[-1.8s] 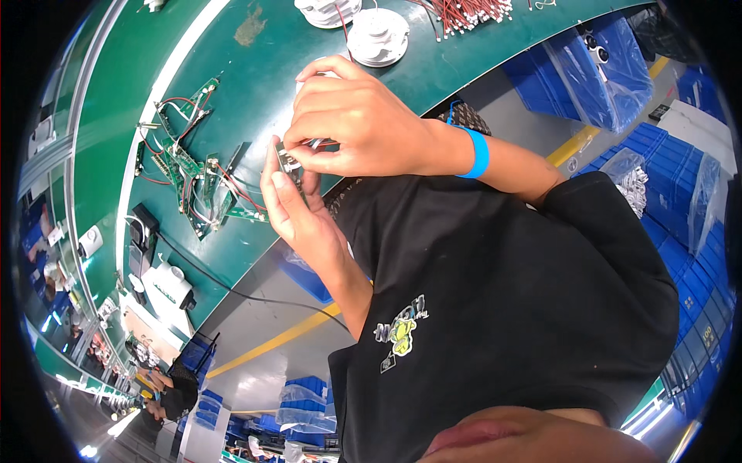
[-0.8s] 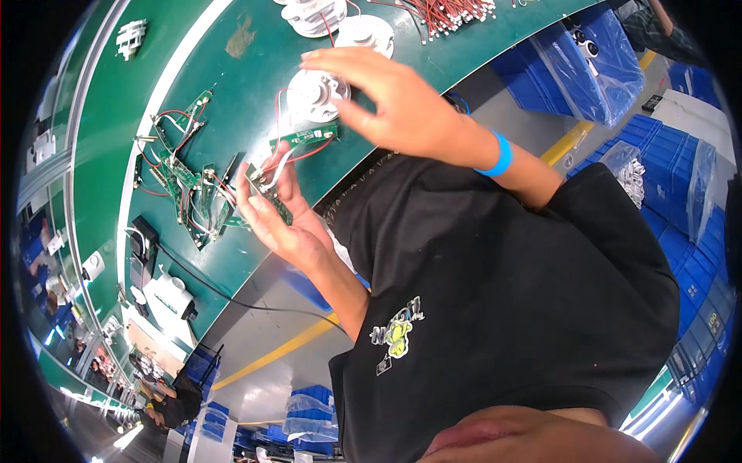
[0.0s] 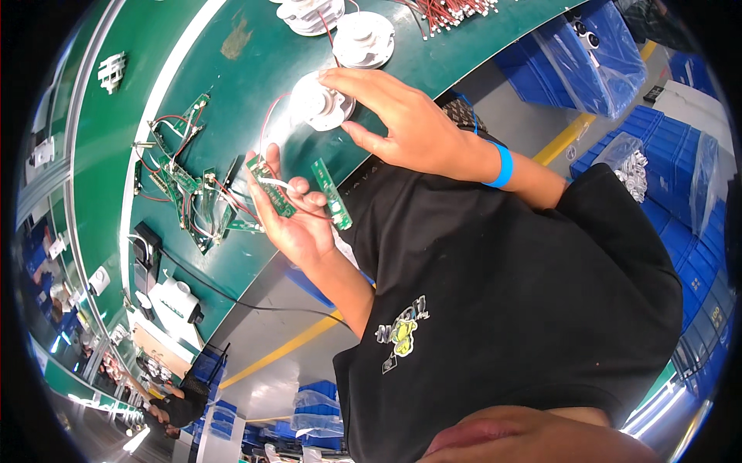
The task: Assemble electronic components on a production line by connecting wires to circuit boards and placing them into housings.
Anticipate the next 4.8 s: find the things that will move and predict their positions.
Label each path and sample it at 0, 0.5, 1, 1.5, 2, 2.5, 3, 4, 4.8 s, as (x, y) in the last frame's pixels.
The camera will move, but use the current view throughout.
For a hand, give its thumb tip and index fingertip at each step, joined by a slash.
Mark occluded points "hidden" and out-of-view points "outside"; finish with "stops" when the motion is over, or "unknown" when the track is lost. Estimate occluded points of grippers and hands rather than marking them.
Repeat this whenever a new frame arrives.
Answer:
white round housing: (322, 101) (323, 101) (336, 92) stops
wired pair of green circuit boards: (271, 188) (280, 184) (284, 181) (286, 167) (258, 164) (250, 161) (254, 157) (263, 163) (269, 167)
red wire with white connectors: hidden hidden hidden outside (415, 35) (352, 81) (353, 80) (345, 70) (390, 62)
left hand: (252, 191)/(248, 157) (255, 183)/(259, 149) (263, 174)/(262, 144) (272, 164)/(267, 137) (239, 155)/(247, 125) (240, 147)/(241, 120) (248, 136)/(241, 113) (256, 145)/(250, 119) (259, 158)/(271, 134)
right hand: (350, 125)/(329, 82) (351, 125)/(333, 81) (408, 52)/(416, 59) outside (371, 86)/(367, 84) (349, 108)/(348, 112) (347, 109)/(354, 113) (343, 99)/(350, 109) (393, 77)/(382, 67)

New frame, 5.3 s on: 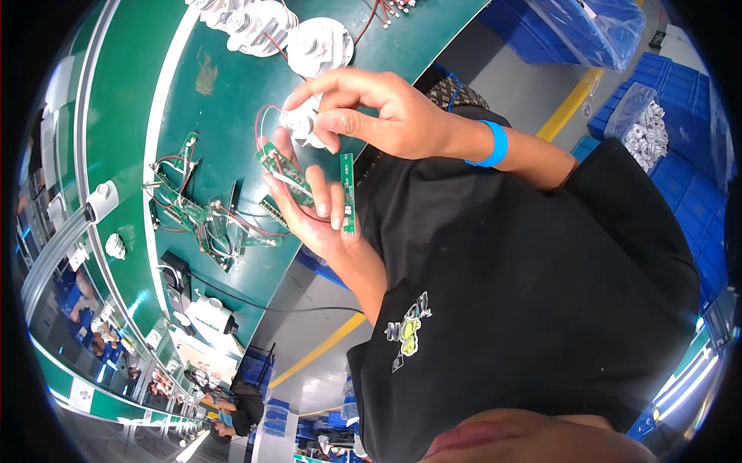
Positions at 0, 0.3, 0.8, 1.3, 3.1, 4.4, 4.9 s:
wired pair of green circuit boards: (285, 175) (287, 171) (301, 171) (302, 175) (117, 162) stops
red wire with white connectors: (311, 125) (300, 129) (290, 147) (294, 143) hidden hidden hidden
white round housing: (115, 245) (115, 245) (115, 245) (115, 245) (123, 286) (265, 80) (301, 98)
red wire with white connectors: hidden hidden hidden hidden hidden (391, 1) (357, 1)
left hand: (263, 180)/(271, 139) (258, 180)/(266, 137) (270, 177)/(268, 135) (270, 178)/(264, 140) (129, 279)/(123, 287) (284, 87)/(235, 93) (325, 96)/(259, 107)
right hand: (325, 125)/(296, 125) (323, 130)/(308, 122) (317, 150)/(310, 139) (314, 149)/(314, 139) (413, 105)/(399, 105) outside (394, 17)/(388, 7)

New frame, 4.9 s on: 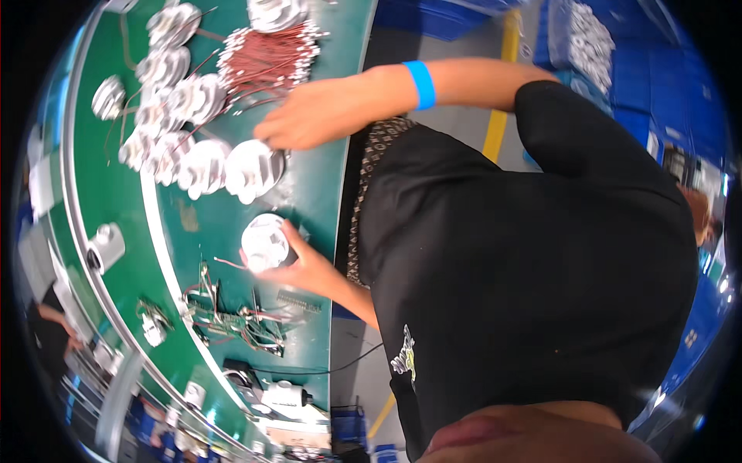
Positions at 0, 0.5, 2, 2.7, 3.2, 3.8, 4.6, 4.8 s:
white round housing: (268, 243) (277, 240) (288, 243) stops
red wire with white connectors: (264, 141) (295, 239) (304, 227) hidden hidden hidden hidden hidden
white round housing: (109, 98) (109, 98) (109, 98) (109, 98) (109, 98) (75, 282) (180, 183) (180, 183)
wired pair of green circuit boards: hidden hidden hidden hidden hidden hidden (196, 276) (174, 308)
left hand: (286, 221)/(245, 248) (309, 224)/(257, 242) (337, 228)/(270, 226) (276, 365)/(265, 352) (124, 188)/(92, 205) (91, 266)/(89, 254) (193, 266)/(179, 264) (169, 350)/(162, 349)
right hand: (299, 136)/(289, 132) (313, 234)/(304, 237) (311, 223)/(318, 216) (266, 251)/(223, 234) (248, 278)/(240, 276) (271, 266)/(260, 260) (251, 261)/(240, 261) (250, 262)/(241, 263)

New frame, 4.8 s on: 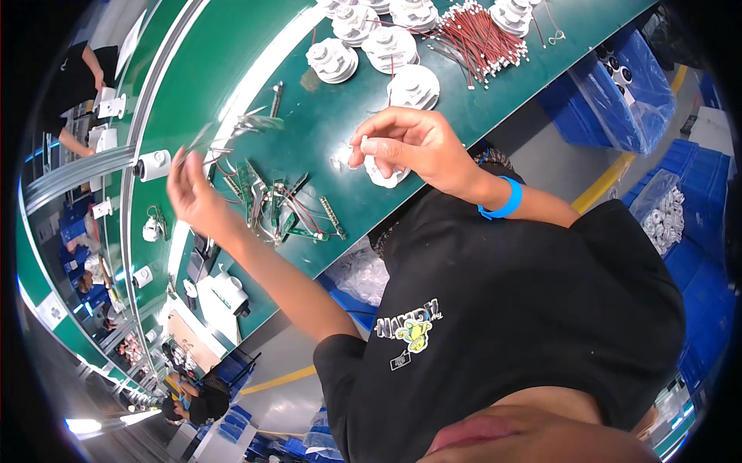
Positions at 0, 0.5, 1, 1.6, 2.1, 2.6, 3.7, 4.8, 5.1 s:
wired pair of green circuit boards: (232, 133) (296, 148) (301, 134) (295, 160) (295, 163) (275, 207) (369, 210) (359, 202) (361, 204)
left hand: (192, 158)/(184, 153) (302, 162)/(281, 158) (306, 129)/(303, 121) (313, 162)/(298, 141) (299, 157)/(294, 149) (250, 225)/(268, 189) (343, 194)/(345, 164) (342, 201)/(338, 174) (347, 200)/(343, 175)
right hand: (371, 142)/(356, 139) (372, 144)/(354, 147) (371, 148)/(360, 146) (369, 145)/(355, 129) (374, 125)/(365, 100) (370, 140)/(358, 115) (368, 182)/(363, 174) (366, 196)/(358, 186) (367, 187)/(362, 180)

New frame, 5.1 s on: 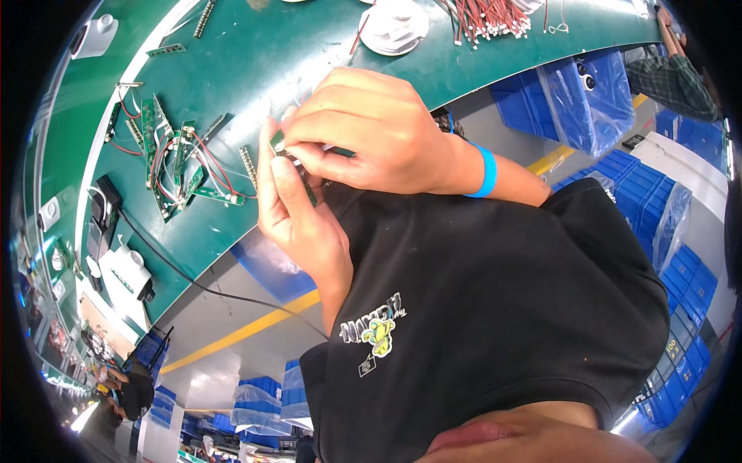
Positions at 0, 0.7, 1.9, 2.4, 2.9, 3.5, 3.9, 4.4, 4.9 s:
white round housing: (345, 94) (345, 94) (345, 94) (345, 94) (345, 94) (345, 94) (342, 93) outside hidden
red wire with white connectors: hidden (383, 107) (329, 137) (325, 141) (319, 138) (324, 145) hidden hidden hidden
wired pair of green circuit boards: (293, 164) (268, 179) (322, 168) (319, 156) (316, 166) (323, 166) (312, 131) (151, 16) (106, 44)
left hand: (275, 158)/(272, 124) (234, 176)/(233, 135) (296, 154)/(300, 114) (304, 154)/(296, 113) (291, 154)/(284, 115) (298, 161)/(291, 118) (364, 142)/(278, 92) unknown
right hand: (306, 142)/(301, 131) (409, 129)/(402, 100) (345, 150)/(349, 145) (341, 151)/(346, 139) (337, 150)/(337, 139) (339, 153)/(342, 146) (367, 120)/(360, 73) (379, 106)/(381, 105) (371, 116)/(372, 109)

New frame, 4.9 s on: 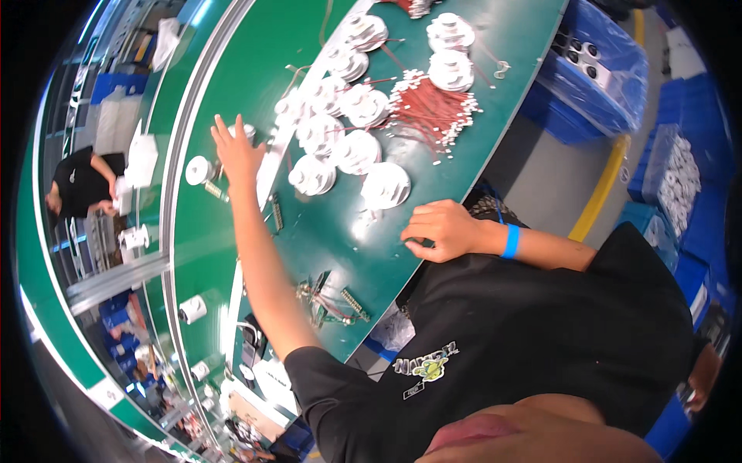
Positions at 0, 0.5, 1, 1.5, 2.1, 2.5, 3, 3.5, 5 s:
white round housing: (242, 135) (203, 195) (363, 265) (378, 264) (397, 242) (395, 245) (394, 242) (391, 249) (387, 265)
red wire with white connectors: hidden hidden (398, 110) (391, 118) (404, 239) (399, 240) (404, 234) (406, 241) hidden
left hand: (257, 143)/(237, 116) (205, 189)/(194, 185) (386, 259)/(326, 258) (371, 265)/(317, 259) (386, 258)/(341, 236) (412, 250)/(363, 225) (414, 242)/(370, 219) (425, 244)/(376, 221) (301, 334)/(290, 303)
right hand: (413, 242)/(410, 238) (446, 161)/(444, 153) (400, 129)/(402, 125) (376, 127)/(377, 116) (405, 252)/(395, 245) (406, 247)/(407, 244) (412, 240)/(410, 240) (409, 242)/(409, 244) (343, 242)/(332, 235)

